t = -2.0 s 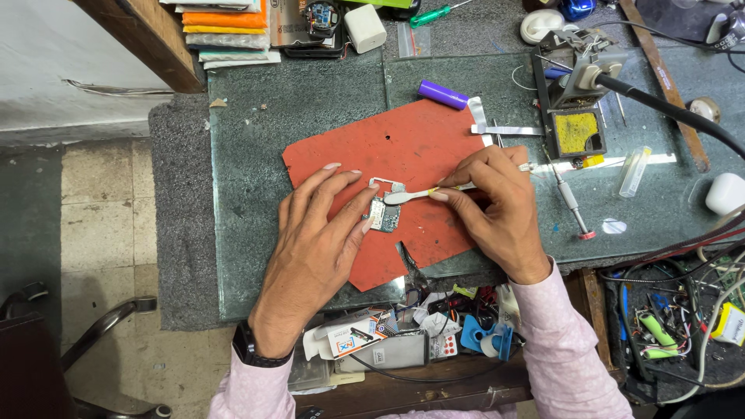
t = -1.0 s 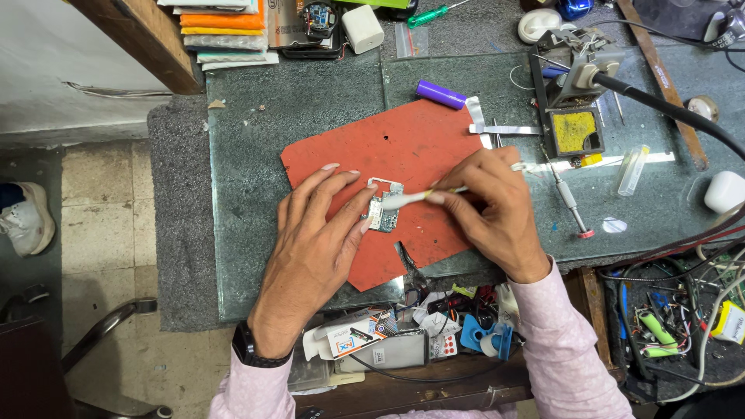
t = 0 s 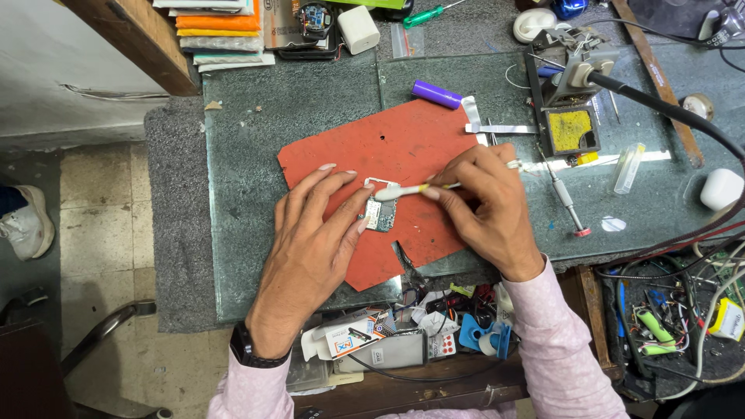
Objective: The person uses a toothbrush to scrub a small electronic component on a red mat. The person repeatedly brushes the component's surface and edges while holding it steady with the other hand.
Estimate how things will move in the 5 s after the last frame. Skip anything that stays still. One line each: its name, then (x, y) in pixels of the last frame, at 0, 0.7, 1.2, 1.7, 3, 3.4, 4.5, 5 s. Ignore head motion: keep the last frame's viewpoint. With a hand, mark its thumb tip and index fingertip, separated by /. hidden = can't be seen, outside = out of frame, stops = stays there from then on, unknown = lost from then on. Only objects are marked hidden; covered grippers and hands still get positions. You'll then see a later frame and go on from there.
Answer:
white and yellow toothbrush: (442, 186) (443, 190) (439, 196) (442, 186) (431, 194) (431, 196) (461, 194) (446, 190)
left hand: (364, 226)/(370, 189) (364, 226)/(370, 189) (361, 228)/(369, 188) (358, 224)/(368, 187) (350, 224)/(360, 181) (349, 222)/(363, 167) (380, 230)/(365, 176) (373, 228)/(360, 187)
right hand: (432, 192)/(439, 187) (432, 197)/(441, 192) (433, 203)/(438, 197) (432, 193)/(438, 186) (420, 195)/(428, 191) (418, 206)/(423, 200) (447, 199)/(455, 190) (435, 195)/(440, 186)

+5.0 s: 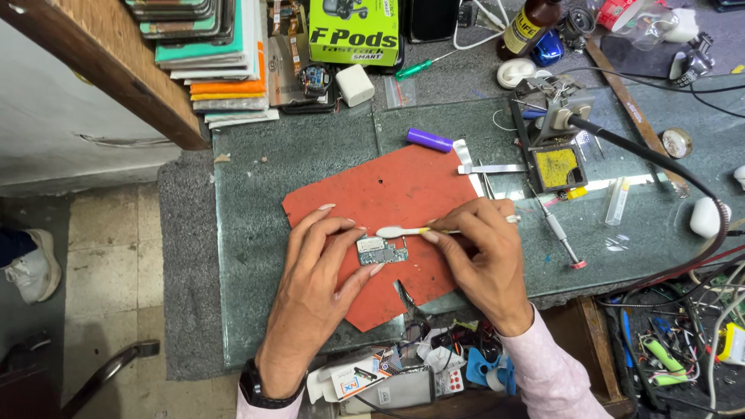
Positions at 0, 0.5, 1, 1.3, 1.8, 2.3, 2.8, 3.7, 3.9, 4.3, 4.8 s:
white and yellow toothbrush: (442, 230) (441, 231) (434, 232) (432, 233) (418, 249) (431, 242) (440, 243) (452, 241) (453, 237) (447, 237) (443, 241)
left hand: (375, 270)/(361, 231) (376, 272)/(360, 232) (377, 277)/(361, 235) (376, 275)/(358, 235) (380, 277)/(361, 235) (358, 259)/(363, 233) stops
right hand: (432, 235)/(436, 226) (432, 232)/(439, 227) (425, 239)/(427, 230) (425, 235)/(428, 232) (413, 254)/(418, 251) (430, 250)/(433, 249) (435, 252)/(436, 247) (451, 243)/(452, 240) (448, 244)/(449, 245) (439, 243)/(441, 237) (436, 252)/(436, 246)

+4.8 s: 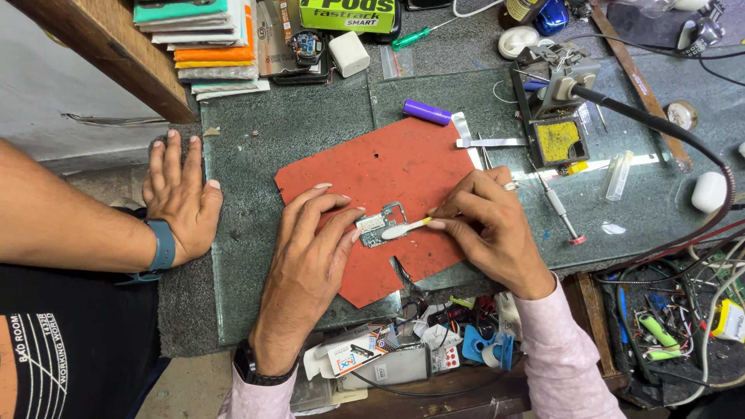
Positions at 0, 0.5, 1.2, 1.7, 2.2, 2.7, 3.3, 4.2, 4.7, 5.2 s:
white and yellow toothbrush: (442, 216) (436, 226) (453, 218) (435, 221) (440, 215) (422, 228) (425, 224) (429, 225) (442, 219) (438, 210)
left hand: (357, 237)/(360, 211) (357, 237)/(360, 211) (357, 237)/(360, 211) (358, 236)/(361, 210) (357, 238)/(360, 212) (355, 236)/(360, 210) (356, 236)/(361, 210) (227, 187)/(206, 139) (212, 187)/(190, 140) (214, 186)/(192, 140)
right hand: (435, 227)/(435, 221) (433, 230)/(437, 223) (441, 225)/(442, 219) (438, 225)/(443, 218) (429, 221)/(434, 218) (412, 238)/(424, 231) (415, 233)/(424, 228) (422, 228)/(433, 223) (429, 228)/(432, 222) (431, 212)/(436, 209)

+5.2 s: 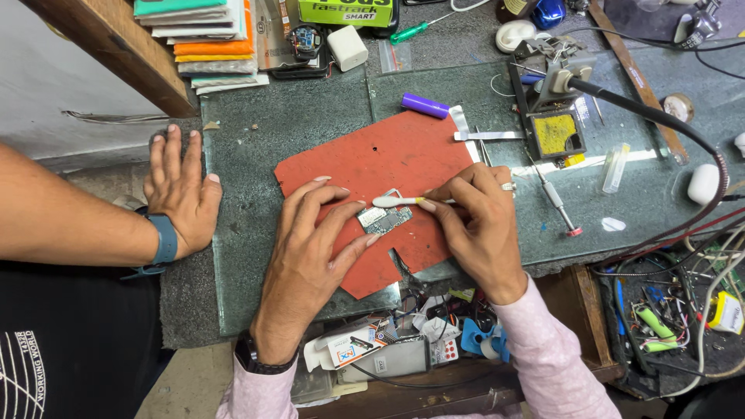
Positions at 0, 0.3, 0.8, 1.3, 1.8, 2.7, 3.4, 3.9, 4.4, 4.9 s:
white and yellow toothbrush: (438, 201) (437, 198) (446, 197) (439, 198) (453, 207) (463, 222) (434, 240) (438, 241) (438, 243) (439, 251)
right hand: (431, 203)/(436, 200) (433, 201)/(440, 200) (428, 200)/(435, 196) (434, 198)/(437, 195) (440, 209)/(447, 203) (465, 225)/(459, 213) (447, 271)/(435, 232) (446, 269)/(438, 234) (446, 270)/(437, 237) (446, 275)/(441, 245)

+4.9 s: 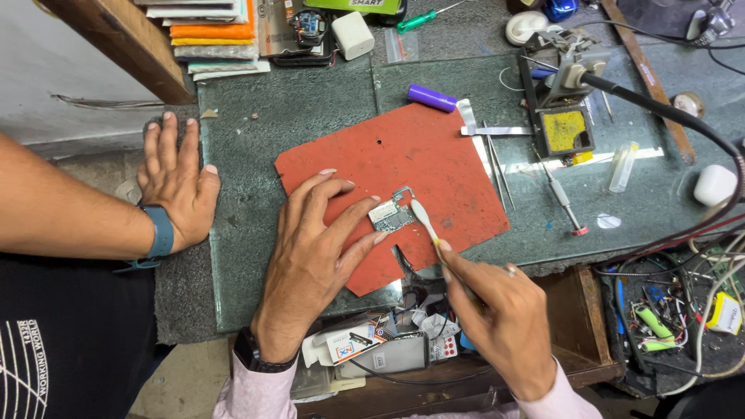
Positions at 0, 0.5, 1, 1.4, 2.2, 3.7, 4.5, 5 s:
white and yellow toothbrush: (440, 248) (425, 242) (418, 234) (421, 233) (428, 252) (437, 250) (419, 255) (405, 238)
small circuit board: (392, 213) (393, 214) (396, 213) (397, 210) (397, 210) (391, 211) (376, 210) (380, 210)
left hand: (210, 174)/(186, 125) (211, 174)/(188, 124) (212, 172)/(189, 123) (213, 172)/(190, 123) (211, 170)/(189, 120) (400, 240)/(386, 185) (393, 241)/(361, 173) (377, 238)/(358, 186)
right hand: (446, 272)/(441, 241) (433, 267)/(427, 234) (427, 261)/(421, 231) (431, 258)/(424, 230) (440, 279)/(428, 243) (441, 272)/(438, 235) (426, 279)/(418, 240) (420, 271)/(406, 232)

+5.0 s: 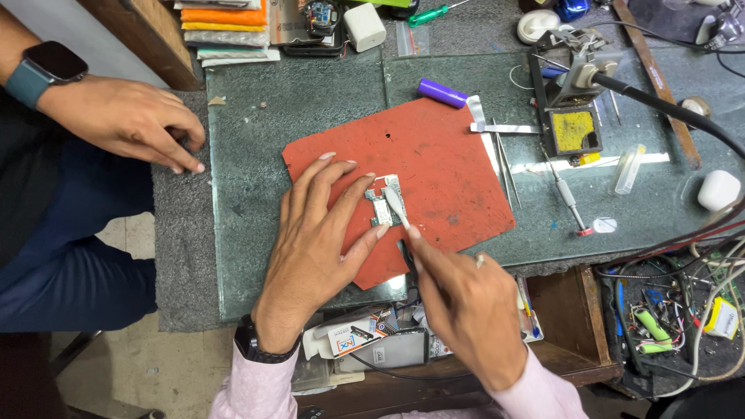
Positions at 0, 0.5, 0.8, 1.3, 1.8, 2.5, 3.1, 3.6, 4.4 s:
white and yellow toothbrush: (410, 233) (415, 244) (408, 212) (408, 211) (411, 212) (417, 245) (407, 212) (403, 204) (408, 225)
right hand: (424, 266)/(411, 227) (429, 278)/(416, 237) (419, 244)/(410, 210) (420, 241)/(409, 208) (422, 242)/(414, 209) (429, 278)/(418, 239) (418, 246)/(410, 211) (414, 236)/(403, 200) (418, 258)/(407, 218)

